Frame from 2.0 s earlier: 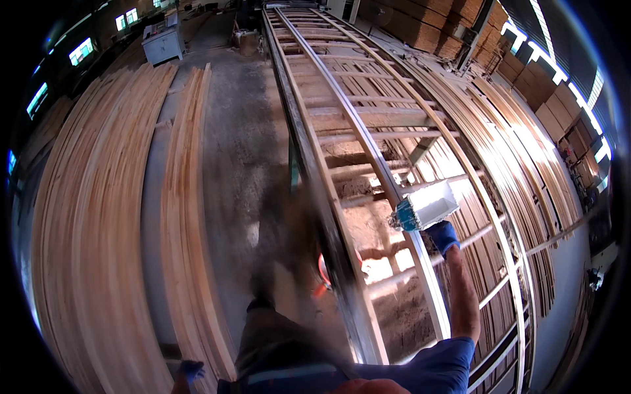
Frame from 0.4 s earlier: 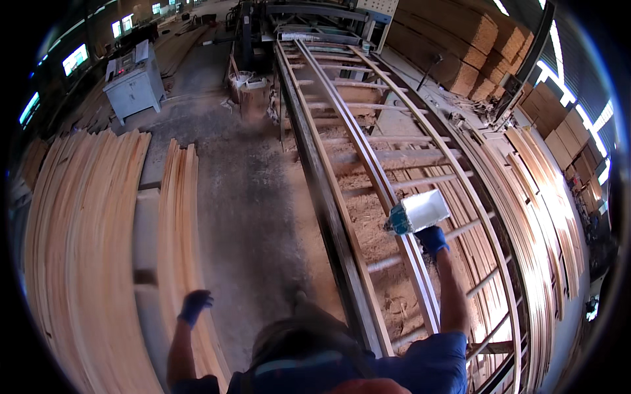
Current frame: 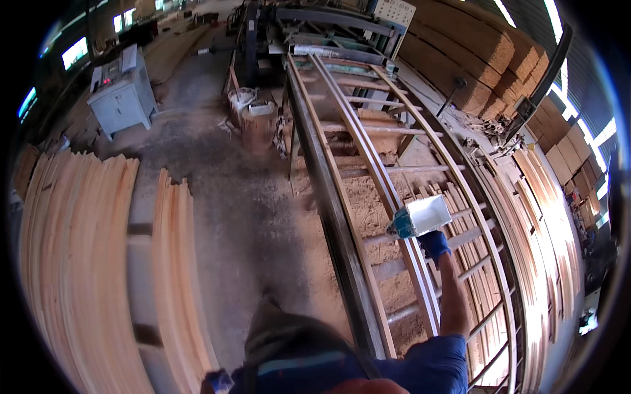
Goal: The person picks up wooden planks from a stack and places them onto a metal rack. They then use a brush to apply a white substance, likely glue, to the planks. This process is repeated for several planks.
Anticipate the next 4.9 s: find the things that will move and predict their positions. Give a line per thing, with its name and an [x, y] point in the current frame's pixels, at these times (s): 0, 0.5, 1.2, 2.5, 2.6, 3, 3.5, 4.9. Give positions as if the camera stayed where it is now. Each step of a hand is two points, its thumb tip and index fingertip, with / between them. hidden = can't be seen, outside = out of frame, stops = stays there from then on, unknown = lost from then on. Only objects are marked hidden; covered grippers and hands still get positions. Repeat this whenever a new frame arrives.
white and teal glue applicator box: [422, 217] [370, 119] [333, 71] [328, 59] [324, 60] [323, 54] [269, 93] [283, 91]
left hand: [227, 370]/[230, 375] [208, 213]/[211, 215] [224, 135]/[224, 137] [338, 102]/[338, 102] [337, 100]/[339, 100] [287, 70]/[291, 68] [215, 132]/[216, 135] [329, 104]/[332, 118]
right hand: [418, 237]/[420, 241] [367, 133]/[371, 138] [333, 79]/[336, 84] [328, 65]/[331, 70] [323, 66]/[328, 70] [319, 59]/[319, 62] [271, 107]/[273, 108] [379, 214]/[377, 215]

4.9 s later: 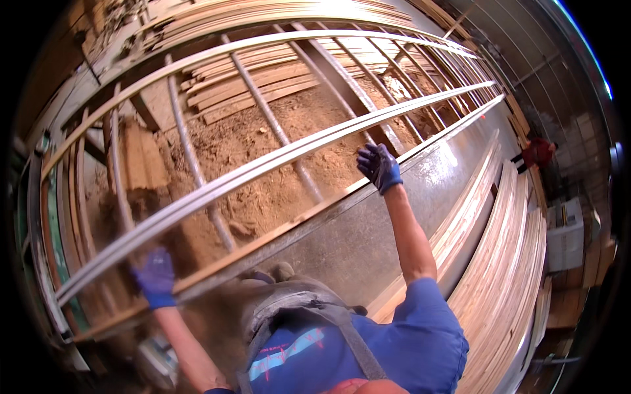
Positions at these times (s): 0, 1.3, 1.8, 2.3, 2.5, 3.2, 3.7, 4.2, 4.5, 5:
long wooden plank: [296, 146] [363, 92] [243, 87] [243, 87] [243, 87] [243, 87] [243, 87] [243, 87] [243, 87] [210, 105]
long wooden plank: [298, 154] [354, 104] [342, 82] [136, 154] stops
long wooden plank: [251, 42] [251, 42] [251, 42] [251, 42] [229, 37] [302, 43] [291, 49] [226, 52] [217, 63] [115, 146]
left hand: [131, 265]/[149, 251] [117, 204]/[127, 205] [131, 170]/[143, 169] [186, 154]/[176, 160] [199, 157]/[185, 160] [184, 174]/[174, 169] [183, 175]/[173, 169] [219, 138]/[201, 138] [221, 138]/[205, 137] [218, 143]/[201, 148]
right hand: [377, 146]/[362, 149] [373, 90]/[368, 94] [346, 83]/[348, 87] [272, 59]/[272, 51] [252, 54]/[249, 43] [262, 67]/[263, 64] [256, 68]/[252, 56] [280, 59]/[277, 46] [281, 60]/[279, 47] [256, 114]/[235, 90]

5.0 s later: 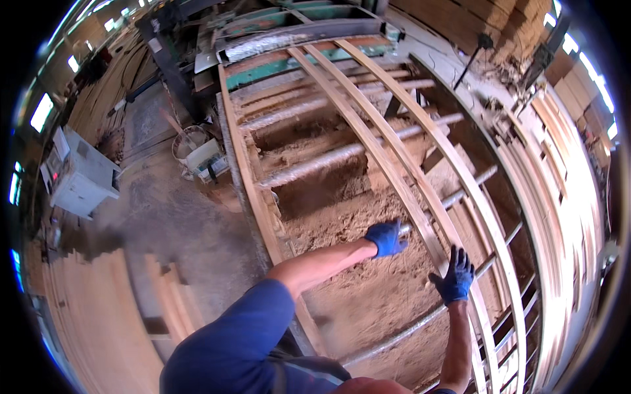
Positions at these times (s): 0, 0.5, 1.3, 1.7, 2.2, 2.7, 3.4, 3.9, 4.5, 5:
long wooden plank: [444, 222] [385, 139] [385, 139] [385, 139] [385, 139] hidden hidden hidden hidden hidden
round wooden stump: [215, 175] [215, 175] [215, 175] [215, 175] [215, 175] [231, 172] [230, 167] [232, 170] [230, 171] [236, 168]
left hand: [403, 245]/[396, 224] [193, 255]/[192, 248] [132, 266]/[141, 269] [143, 216]/[149, 220] [205, 146]/[207, 145] [228, 140]/[232, 138] [226, 139]/[231, 137] stops
right hand: [437, 277]/[462, 247] [376, 210]/[390, 192] [224, 242]/[231, 248] [211, 214]/[218, 219] [221, 189]/[225, 192] [220, 196]/[220, 199] [232, 195]/[235, 195] [242, 197]/[241, 195] [242, 196]/[239, 194] [235, 198]/[237, 197]

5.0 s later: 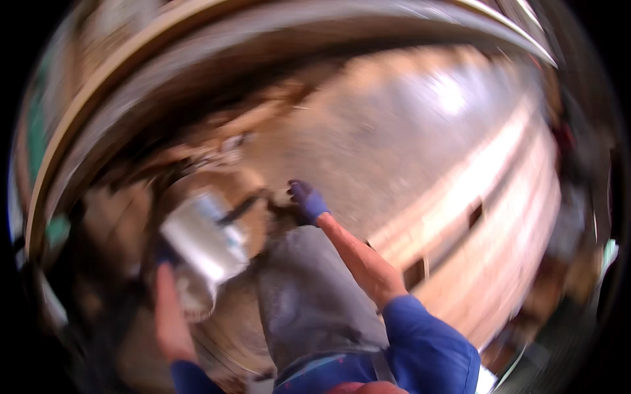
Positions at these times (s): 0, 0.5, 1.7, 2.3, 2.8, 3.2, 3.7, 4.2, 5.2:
bundle of long wooden planks: hidden hidden [427, 377] [406, 369] [407, 363] [412, 365] [437, 378] [443, 368] [485, 295]
left hand: [182, 231]/[179, 221] [225, 322]/[225, 329] [394, 381]/[390, 376] [369, 392]/[366, 386] [365, 390]/[361, 387] outside/[361, 391] outside outside [420, 317]/[400, 322]
right hand: [295, 185]/[290, 184] [348, 345]/[342, 346] outside [358, 374]/[355, 372] [345, 367]/[343, 365] [346, 375]/[345, 372] outside outside/[381, 392] [405, 348]/[399, 340]

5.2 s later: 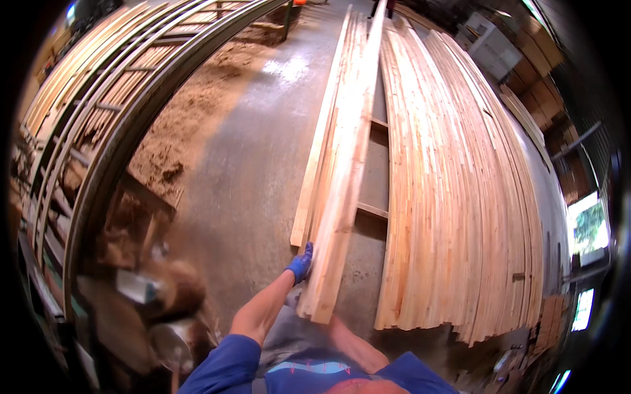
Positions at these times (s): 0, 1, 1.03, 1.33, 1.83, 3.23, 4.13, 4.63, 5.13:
bundle of long wooden planks: [350, 163] [252, 80] [252, 78] [231, 74] [182, 37] [112, 182] [124, 171] [103, 163] [97, 128]
left hand: [309, 243]/[312, 263] [169, 220]/[175, 231] [166, 217]/[172, 228] [160, 166]/[165, 177] [99, 132]/[101, 142] [70, 179]/[74, 195] [69, 165]/[70, 180] [87, 150]/[80, 159] [90, 154]/[87, 159]
right hand: [308, 275]/[295, 275] [249, 109]/[236, 113] [246, 109]/[234, 112] [220, 109]/[214, 110] [138, 100]/[137, 105] [107, 124]/[114, 128] [94, 98]/[86, 100] [97, 109]/[97, 110] [108, 102]/[102, 105]

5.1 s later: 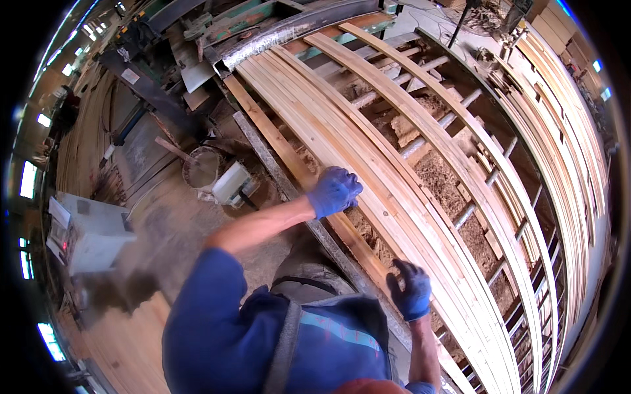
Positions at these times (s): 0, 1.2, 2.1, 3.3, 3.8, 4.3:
bundle of long wooden planks: [404, 219] [432, 235] [426, 234] [409, 220] [410, 223] [411, 230]
left hand: [353, 201]/[351, 192] [379, 257]/[395, 235] [375, 261]/[387, 240] [392, 243]/[402, 226] [396, 238]/[404, 221] [397, 237]/[402, 222]
right hand: [392, 275]/[401, 259] [393, 277]/[417, 252] [406, 279]/[422, 261] [420, 273]/[429, 263] [424, 254]/[429, 249] [401, 268]/[403, 265]

